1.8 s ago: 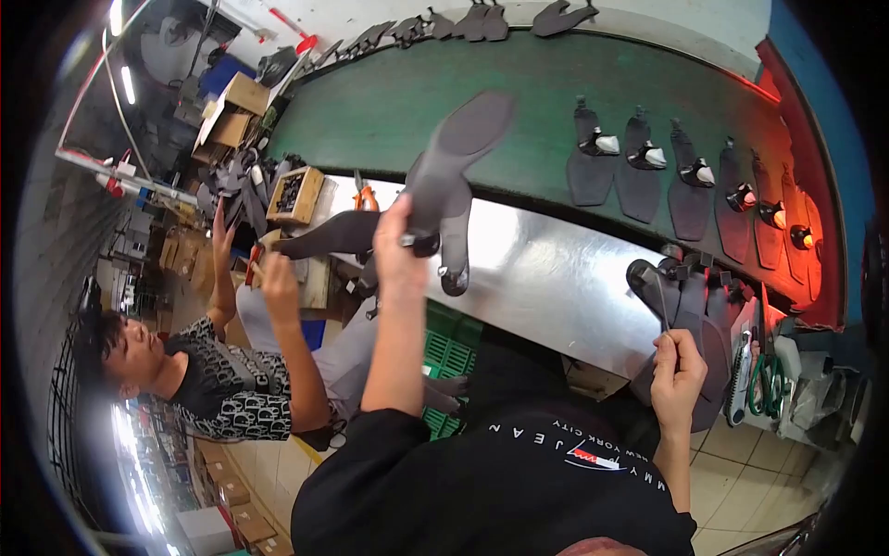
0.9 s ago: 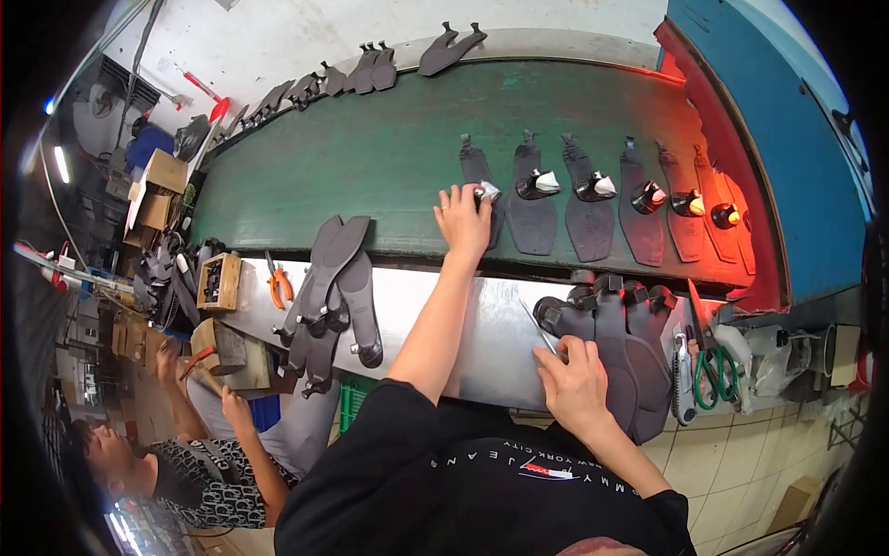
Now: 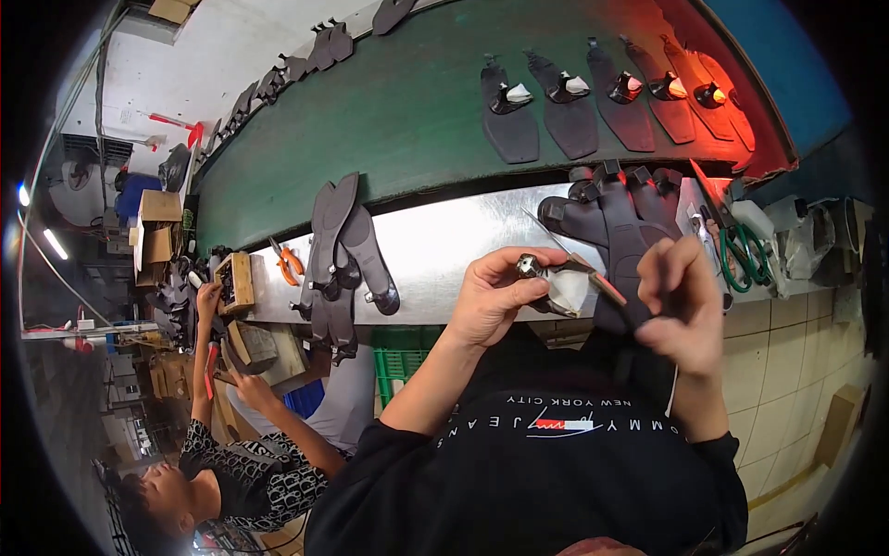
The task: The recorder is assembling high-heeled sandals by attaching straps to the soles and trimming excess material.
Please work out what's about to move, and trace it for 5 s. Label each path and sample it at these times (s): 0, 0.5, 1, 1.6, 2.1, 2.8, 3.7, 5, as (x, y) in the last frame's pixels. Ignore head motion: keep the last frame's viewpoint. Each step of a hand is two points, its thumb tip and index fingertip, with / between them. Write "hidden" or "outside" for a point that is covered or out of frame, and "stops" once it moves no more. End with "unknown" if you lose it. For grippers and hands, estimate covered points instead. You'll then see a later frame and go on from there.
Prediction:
black sandal sole: (632, 322) (602, 305) (599, 306) (596, 313) (594, 313) (586, 310) (593, 308) (577, 316)
black and white high heel: (558, 284) (548, 283) (549, 286) (556, 300) (567, 303) (559, 289) (558, 286) (529, 301)
left hand: (540, 288)/(544, 260) (541, 300)/(543, 261) (542, 305)/(547, 268) (534, 313)/(555, 281) (538, 313)/(564, 283) (546, 304)/(562, 262) (548, 298)/(565, 263) (548, 298)/(539, 297)
right hand: (638, 331)/(670, 279) (603, 331)/(605, 279) (603, 333)/(601, 284) (596, 333)/(594, 284) (593, 327)/(589, 283) (583, 332)/(579, 309) (581, 331)/(586, 315) (567, 314)/(577, 305)

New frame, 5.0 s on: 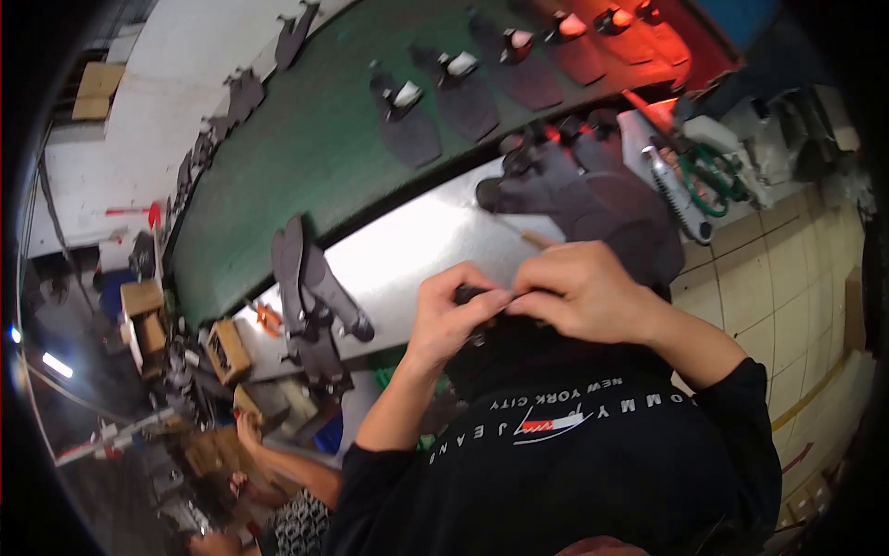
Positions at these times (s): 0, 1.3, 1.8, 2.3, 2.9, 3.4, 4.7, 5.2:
black sandal sole: (535, 303) (422, 152) (504, 145) (562, 190) (521, 154) (444, 146) (287, 246) (283, 290)
black and white high heel: (476, 306) (433, 270) (462, 266) (471, 273) (463, 269) (475, 275) (309, 327) (293, 341)
wooden-handled awl: (521, 232) (480, 275) (513, 247) (524, 249) (502, 301) (499, 288) (523, 213) (510, 233)
left hand: (501, 292)/(494, 294) (402, 232)/(428, 225) (433, 229)/(457, 224) (411, 238)/(474, 246) (412, 222)/(453, 239) (443, 224)/(459, 248) (280, 335)/(290, 308) (356, 158)/(329, 152)
right hand: (522, 306)/(530, 294) (501, 284)/(475, 229) (534, 269)/(504, 245) (541, 274)/(514, 249) (520, 311)/(514, 306) (517, 301)/(520, 301) (538, 234)/(514, 204) (529, 240)/(514, 224)

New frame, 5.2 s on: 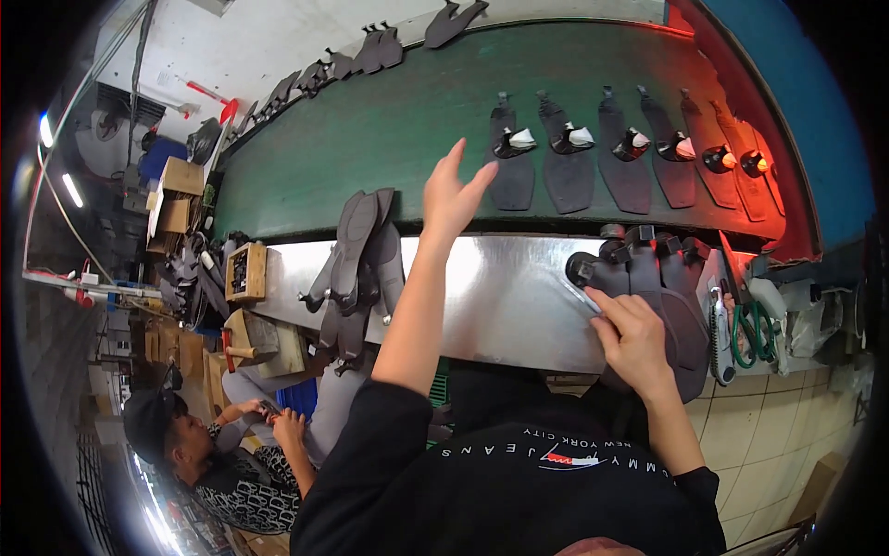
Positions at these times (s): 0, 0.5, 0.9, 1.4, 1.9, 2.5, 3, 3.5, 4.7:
black sandal sole: (510, 161) (507, 170) (524, 281) (665, 347) (614, 369) (603, 372) (603, 373) (599, 380) (591, 388)
black and white high heel: (514, 142) (490, 136) (511, 224) (575, 331) (570, 355) (561, 353) (561, 354) (561, 360) (567, 383)
left hand: (487, 168)/(460, 146) (496, 142)/(485, 130) (504, 236)/(498, 211) (566, 334)/(577, 318) (555, 355)/(563, 322) (553, 362)/(561, 330) (554, 364)/(562, 333) (553, 370)/(566, 338) (538, 382)/(568, 361)
right hand: (602, 319)/(598, 300) (592, 324)/(583, 308) (596, 315)/(595, 307) (714, 291)/(679, 284) (606, 398)/(622, 355) (602, 397)/(611, 359) (602, 401)/(612, 360) (599, 401)/(604, 365) (590, 409)/(596, 373)

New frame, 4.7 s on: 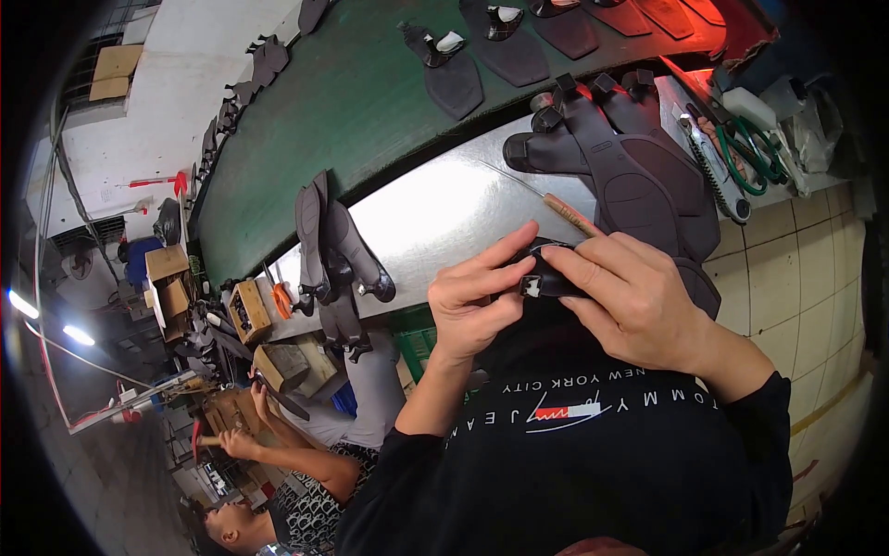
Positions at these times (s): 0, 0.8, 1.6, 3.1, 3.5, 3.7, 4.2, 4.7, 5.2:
black sandal sole: (576, 275) (572, 265) (576, 266) (579, 291) (566, 297) (553, 298) (434, 185) (524, 160) (542, 170)
black and white high heel: (539, 279) (539, 255) (540, 254) (532, 292) (524, 292) (502, 293) (425, 272) (492, 269) (499, 277)
wooden-handled awl: (547, 199) (547, 199) (547, 199) (547, 199) (547, 199) (547, 199) (531, 198) (517, 283) (538, 242)
left hand: (514, 290)/(529, 255) (528, 274)/(532, 224) (532, 269)/(544, 226) (550, 276)/(557, 271) (550, 273)/(549, 274) (522, 275)/(524, 276) (386, 259)/(400, 237) (456, 227)/(476, 227) (454, 228)/(484, 229)
right hand: (578, 300)/(560, 255) (576, 287)/(562, 271) (578, 297)/(573, 279) (575, 294)/(582, 273) (569, 288)/(572, 278) (548, 282)/(547, 282) (547, 213)/(537, 188) (537, 284)/(510, 231) (551, 263)/(526, 234)

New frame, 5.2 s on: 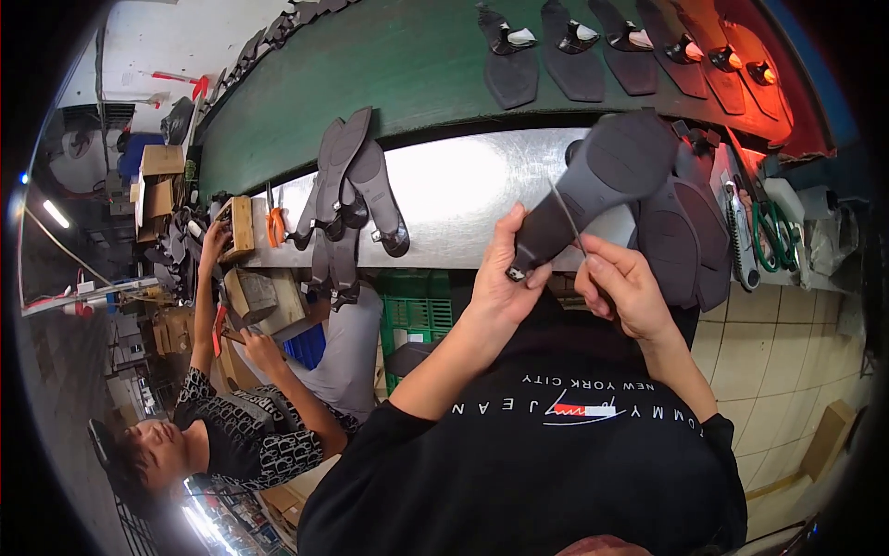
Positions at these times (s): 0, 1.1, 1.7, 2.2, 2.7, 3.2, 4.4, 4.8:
black sandal sole: (594, 181) (603, 154) (569, 135) (608, 171) (554, 162) (331, 169) stops
black and white high heel: (522, 265) (508, 240) (524, 256) (546, 257) (494, 252) (325, 224) stops
black sandal sole: (510, 63) (510, 63) (510, 63) (510, 63) (510, 63) (510, 63) (497, 60) (638, 211)
black and white high heel: (513, 39) (513, 39) (513, 39) (513, 39) (513, 39) (513, 39) (491, 37) (580, 252)
wooden-handled awl: (579, 243) (526, 307) (548, 277) (549, 239) (566, 278) (586, 195) (584, 204) (586, 205)
left hand: (506, 202)/(531, 214) (454, 187)/(515, 207) (493, 192)/(536, 210) (532, 211)/(557, 225) (475, 204)/(484, 213) (272, 225)/(263, 220) (487, 49)/(472, 33) (564, 266)/(570, 242)
right hand: (587, 266)/(569, 232) (552, 313)/(546, 303) (563, 290)/(571, 288) (546, 285)/(546, 228) (541, 286)/(545, 217) (604, 218)/(594, 202) (569, 223)/(566, 200) (658, 223)/(636, 182)

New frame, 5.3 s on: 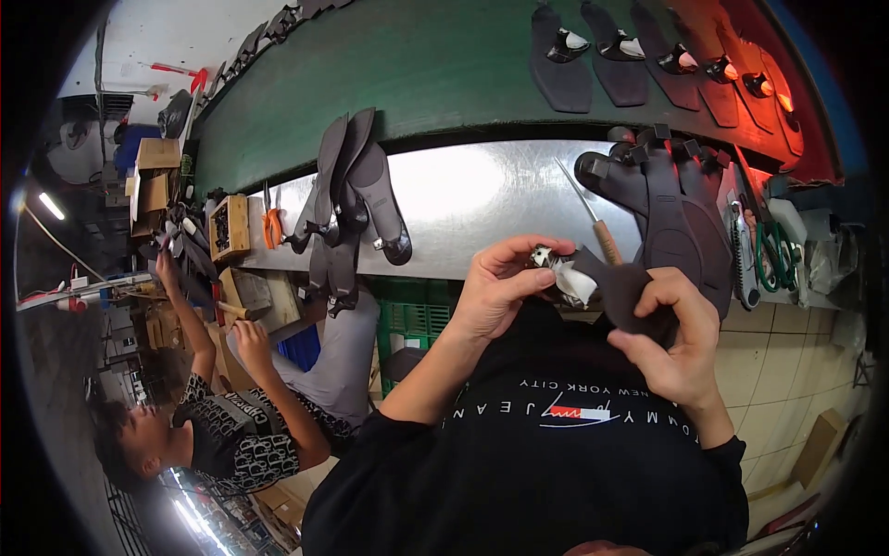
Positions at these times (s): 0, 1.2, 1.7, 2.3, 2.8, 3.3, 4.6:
black sandal sole: (625, 292) (605, 296) (603, 306) (605, 304) (596, 308) (604, 301) (582, 325)
black and white high heel: (563, 274) (558, 274) (567, 301) (571, 287) (567, 288) (565, 287) (541, 310)
left hand: (548, 277)/(555, 243) (552, 289)/(562, 250) (544, 306)/(570, 277) (550, 295)/(576, 258) (556, 296)/(575, 261) (556, 279)/(570, 244) (569, 291)/(561, 306)
right hand: (617, 335)/(647, 295) (610, 321)/(609, 272) (605, 329)/(605, 283) (603, 321)/(601, 298) (589, 337)/(592, 314) (595, 330)/(598, 312) (595, 319)/(601, 311)

